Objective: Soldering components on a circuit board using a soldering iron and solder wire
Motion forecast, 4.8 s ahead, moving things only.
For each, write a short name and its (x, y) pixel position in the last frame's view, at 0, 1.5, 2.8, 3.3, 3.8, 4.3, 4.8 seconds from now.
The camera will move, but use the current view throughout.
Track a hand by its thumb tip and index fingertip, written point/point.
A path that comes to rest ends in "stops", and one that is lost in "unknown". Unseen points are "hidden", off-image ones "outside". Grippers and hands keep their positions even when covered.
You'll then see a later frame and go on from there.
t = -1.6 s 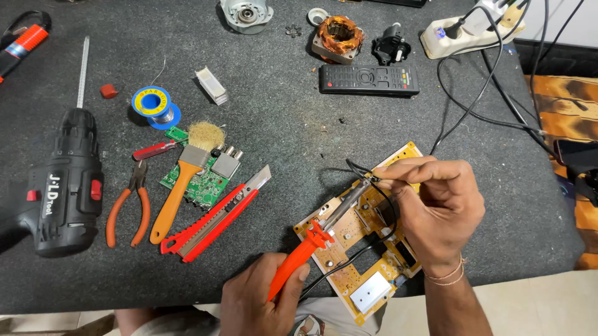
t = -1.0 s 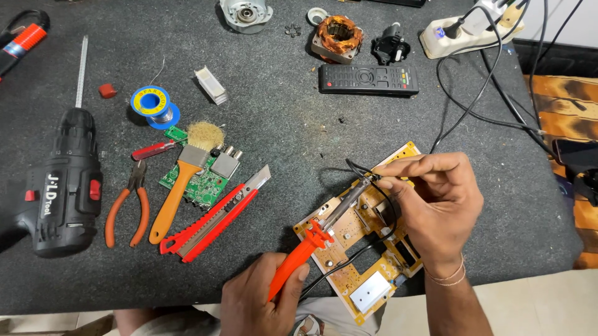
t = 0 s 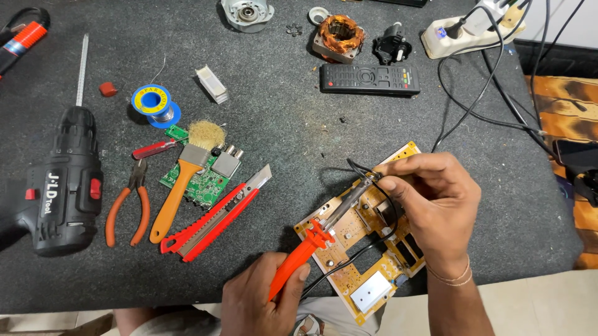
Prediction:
right hand: (381, 181)/(403, 170) (383, 173)/(386, 176) (383, 173)/(388, 181) stops

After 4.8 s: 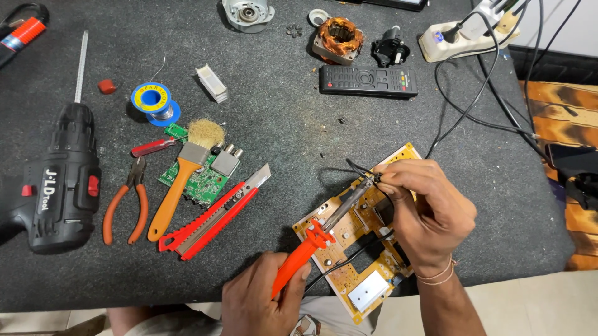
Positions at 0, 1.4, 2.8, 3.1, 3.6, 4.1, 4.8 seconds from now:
right hand: (388, 174)/(387, 183) (382, 176)/(388, 184) (376, 177)/(380, 182) (378, 178)/(382, 182) (380, 178)/(384, 183) (387, 178)/(393, 172) (380, 175)/(379, 169)

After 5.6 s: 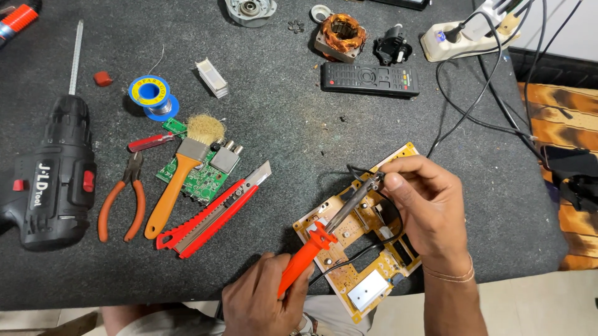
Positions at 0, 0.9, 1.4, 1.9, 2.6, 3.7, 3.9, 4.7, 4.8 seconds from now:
small black electronic component: (380, 176) (380, 176) (380, 175) (385, 173) (379, 177) (382, 180) (382, 179) (388, 184) (393, 185)
left hand: (309, 268)/(292, 259) (311, 268)/(292, 261) (310, 268)/(291, 261) (305, 271)/(289, 261) (307, 264)/(292, 257) (307, 268)/(292, 260) (306, 266)/(294, 257) (298, 281)/(288, 268) (298, 281)/(287, 266)
right hand: (389, 180)/(386, 173) (389, 180)/(385, 173) (387, 178)/(387, 172) (392, 177)/(395, 169) (386, 179)/(390, 175) (390, 182)/(390, 175) (389, 182)/(389, 173) (396, 185)/(391, 180) (402, 188)/(400, 181)

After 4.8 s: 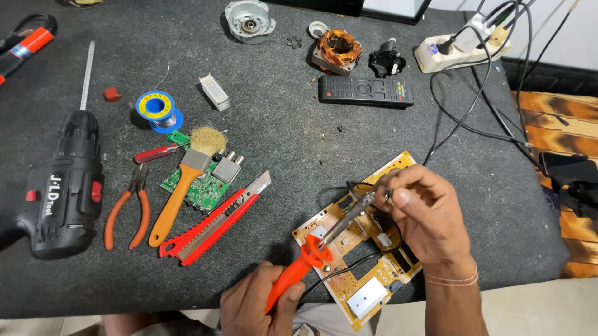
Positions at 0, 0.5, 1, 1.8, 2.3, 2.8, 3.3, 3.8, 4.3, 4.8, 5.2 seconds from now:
orange-handled soldering iron: (315, 253) (310, 252) (287, 242) (194, 224) (231, 209) (242, 203) (248, 201) (248, 202) (253, 200) (258, 197) (253, 202)
small black electronic component: (389, 193) (389, 215) (390, 231) (349, 267) (341, 264) (339, 265) (339, 266) (336, 272) (336, 270) (334, 270) (344, 275)
left hand: (297, 287)/(287, 273) (294, 282)/(282, 272) (281, 279)/(274, 272) (239, 241)/(240, 240) (255, 242)/(250, 247) (263, 243)/(252, 241) (265, 244)/(253, 248) (262, 249)/(248, 253) (260, 249)/(247, 257) (263, 246)/(252, 252) (259, 252)/(250, 253)
right hand: (396, 196)/(395, 189) (396, 219)/(398, 212) (396, 230)/(402, 228) (354, 273)/(355, 270) (348, 271)/(348, 266) (344, 272)/(346, 266) (342, 272)/(343, 272) (343, 280)/(343, 269) (343, 274)/(342, 272) (337, 273)/(339, 276) (354, 289)/(352, 274)

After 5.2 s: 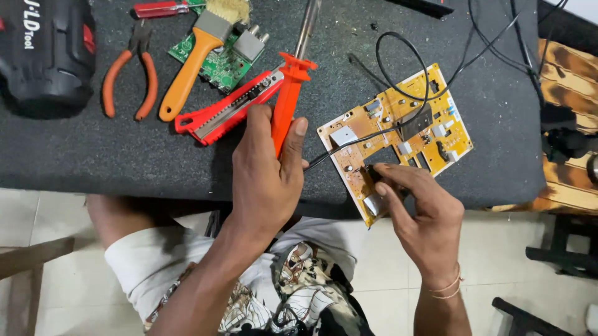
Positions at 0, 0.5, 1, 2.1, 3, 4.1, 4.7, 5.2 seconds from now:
orange-handled soldering iron: (296, 69) (299, 71) (301, 80) (360, 91) (342, 58) (361, 73) (354, 68) (336, 57)
left hand: (299, 127)/(282, 133) (301, 125)/(283, 137) (306, 130)/(287, 141) (339, 133)/(326, 121) (338, 132)/(320, 116) (336, 137)/(322, 121) (333, 133)/(319, 123) (334, 128)/(313, 122)
right hand: (380, 184)/(379, 170) (371, 178)/(372, 167) (364, 170)/(372, 157) (372, 168)/(372, 165) (369, 174)/(372, 170) (363, 168)/(367, 170) (362, 173)/(365, 172) (369, 178)/(369, 173)

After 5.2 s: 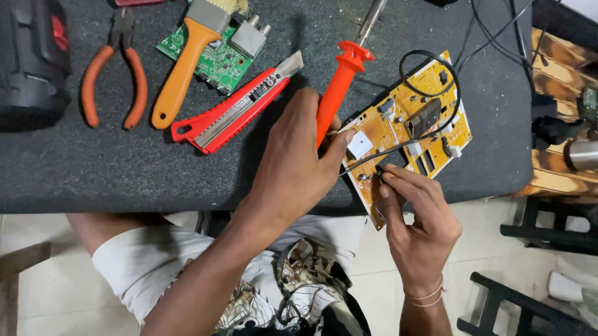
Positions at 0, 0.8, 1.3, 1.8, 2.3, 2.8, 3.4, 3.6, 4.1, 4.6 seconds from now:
orange-handled soldering iron: (353, 58) (365, 67) (379, 74) (361, 65) (362, 69) (358, 68) (358, 74) (356, 74) (357, 80) (374, 140)
yellow circuit board: (404, 138) (397, 129) (398, 128) (402, 144) (407, 144) (408, 142) (423, 141) (424, 139) (427, 138) (441, 135)
small black electronic component: (381, 175) (371, 174) (370, 174) (386, 179) (386, 176) (384, 174) (393, 170) (391, 171) (432, 195) (420, 199)
left hand: (349, 135)/(328, 129) (347, 136)/(331, 123) (344, 142)/(334, 129) (340, 142)/(330, 130) (342, 142)/(329, 131) (341, 137)/(329, 130) (348, 136)/(336, 131) (348, 135)/(335, 130) (352, 134)/(331, 133) (389, 194)/(369, 187)
right hand: (384, 185)/(384, 180) (375, 175)/(377, 180) (391, 184)/(375, 182) (398, 191)/(396, 176) (395, 181)/(389, 174) (395, 175)/(388, 171) (402, 173)/(399, 169) (397, 177)/(393, 166) (438, 199)/(431, 190) (430, 203)/(429, 201)

